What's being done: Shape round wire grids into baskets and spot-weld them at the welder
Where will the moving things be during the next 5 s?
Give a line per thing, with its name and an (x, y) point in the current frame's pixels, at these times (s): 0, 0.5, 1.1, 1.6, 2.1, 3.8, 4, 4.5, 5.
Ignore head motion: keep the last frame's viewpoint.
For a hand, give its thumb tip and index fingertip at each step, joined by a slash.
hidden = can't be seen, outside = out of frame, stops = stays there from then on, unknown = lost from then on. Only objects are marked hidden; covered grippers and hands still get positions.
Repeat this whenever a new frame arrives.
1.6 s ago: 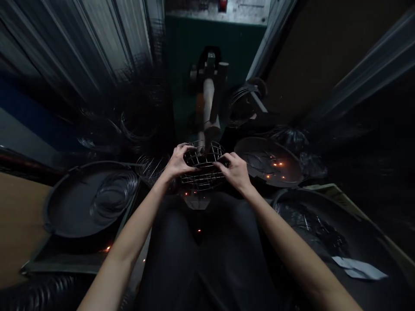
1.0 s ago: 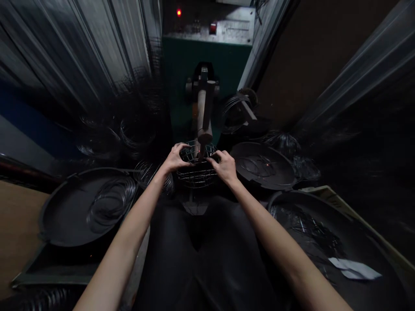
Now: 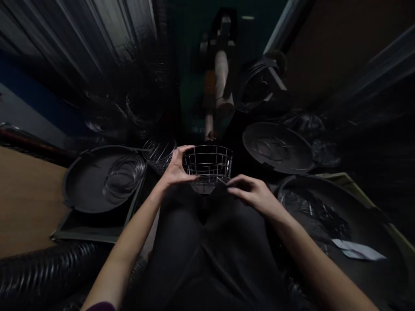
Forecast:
round wire basket: (207, 167) (216, 164) (215, 156) (210, 157) (207, 146) (208, 156) (206, 162) (213, 171) (213, 162)
short wire pieces: hidden hidden hidden hidden hidden hidden (284, 200) (224, 180) (214, 165)
left hand: (198, 177)/(192, 149) (208, 174)/(208, 155) (207, 165)/(207, 146) (206, 160)/(205, 141) (206, 146)/(203, 127) (193, 164)/(175, 138) (198, 172)/(183, 143) (206, 181)/(211, 161) (204, 173)/(205, 151)
right hand: (227, 189)/(227, 185) (218, 178)/(213, 163) (222, 165)/(212, 157) (223, 159)/(214, 153) (221, 143)/(222, 142) (312, 214)/(313, 214) (287, 195)/(286, 193) (226, 182)/(225, 181) (219, 170)/(212, 165)

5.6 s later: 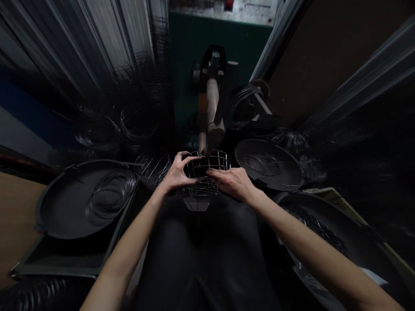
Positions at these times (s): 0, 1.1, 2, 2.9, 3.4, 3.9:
round wire basket: (207, 173) (199, 160) (205, 180) (208, 173) (204, 174) (203, 164)
left hand: (198, 180)/(198, 158) (186, 174)/(176, 147) (194, 190)/(199, 169) (196, 181)/(200, 159) (197, 177)/(199, 156) (198, 163)/(198, 143)
right hand: (211, 175)/(206, 172) (248, 191)/(237, 198) (207, 190)/(201, 180) (211, 179)/(205, 172) (212, 175)/(206, 168) (216, 158)/(216, 158)

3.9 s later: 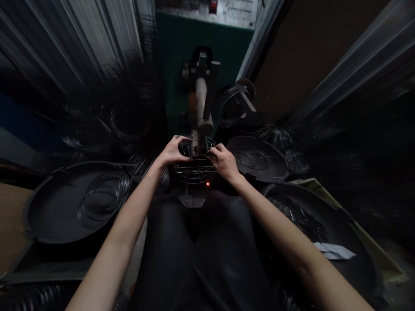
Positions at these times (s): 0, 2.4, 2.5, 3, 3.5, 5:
round wire basket: (196, 162) (192, 180) (194, 181) (200, 185) (200, 172) (196, 158)
short wire pieces: hidden (279, 219) (251, 205) (196, 187) hidden hidden
left hand: (191, 161)/(191, 142) (187, 192)/(182, 166) (188, 193)/(188, 169) (192, 194)/(192, 173) (192, 180)/(193, 160) (187, 164)/(179, 136)
right hand: (208, 156)/(208, 155) (274, 219)/(274, 213) (253, 212)/(251, 204) (201, 193)/(195, 185) (203, 177)/(198, 175) (228, 161)/(222, 164)

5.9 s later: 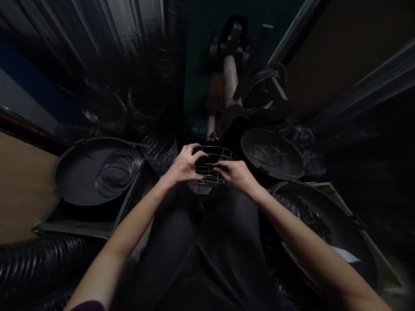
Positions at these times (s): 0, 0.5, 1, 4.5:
round wire basket: (213, 166) (214, 158) (212, 156) hidden
left hand: (202, 175)/(206, 156) (207, 165)/(210, 147) (207, 158)/(211, 140) (184, 207)/(186, 197)
right hand: (214, 170)/(210, 167) (220, 164)/(214, 160) (219, 157)/(214, 152) (237, 193)/(233, 192)

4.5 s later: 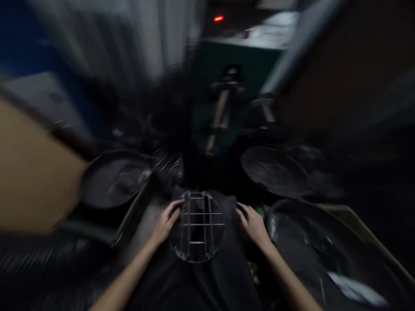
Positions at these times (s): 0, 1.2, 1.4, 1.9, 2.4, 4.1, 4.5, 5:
round wire grid basket: (198, 226) (208, 216) (210, 219) (208, 220) (209, 218) (216, 234) (213, 225) (209, 226)
wire ring: hidden (254, 206) (212, 220) (208, 220) (209, 218) (216, 236) (213, 226) (209, 227)
wire ring: hidden hidden hidden hidden hidden hidden (119, 161) (207, 219)
left hand: (184, 205)/(189, 200) (181, 183)/(193, 179) (187, 197)/(188, 190) (185, 194)/(189, 188) (192, 204)/(187, 192) (135, 182)/(131, 181) (95, 172)/(95, 173) (197, 190)/(200, 188)
right hand: (235, 202)/(233, 201) (248, 166)/(243, 166) (207, 184)/(205, 183) (231, 205)/(227, 197) (226, 212)/(228, 200) unknown

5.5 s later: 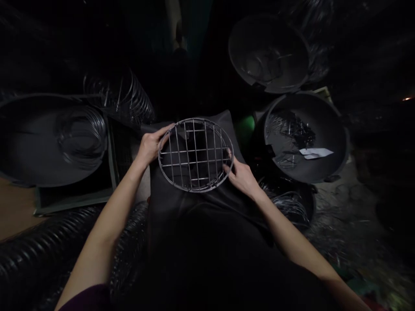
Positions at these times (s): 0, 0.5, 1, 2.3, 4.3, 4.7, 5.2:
round wire grid basket: (196, 155) (205, 142) (204, 148) (197, 145) (170, 139) (190, 135) (189, 122)
wire ring: (196, 155) (204, 144) (203, 150) (197, 146) (171, 139) (190, 135) (189, 122)
wire ring: (196, 155) (198, 151) (197, 157) (199, 152) (187, 132) (197, 128) (190, 106)
short wire pieces: hidden hidden hidden hidden hidden (211, 146) (190, 123)
left hand: (171, 133)/(173, 124) (173, 137)/(175, 127) (162, 132)/(166, 124) (174, 134)/(175, 123) (180, 152)/(175, 119) (189, 151)/(189, 121) (182, 132)/(177, 96)
right hand: (225, 163)/(224, 147) (214, 188)/(222, 168) (223, 179)/(226, 164) (207, 187)/(227, 160) unknown

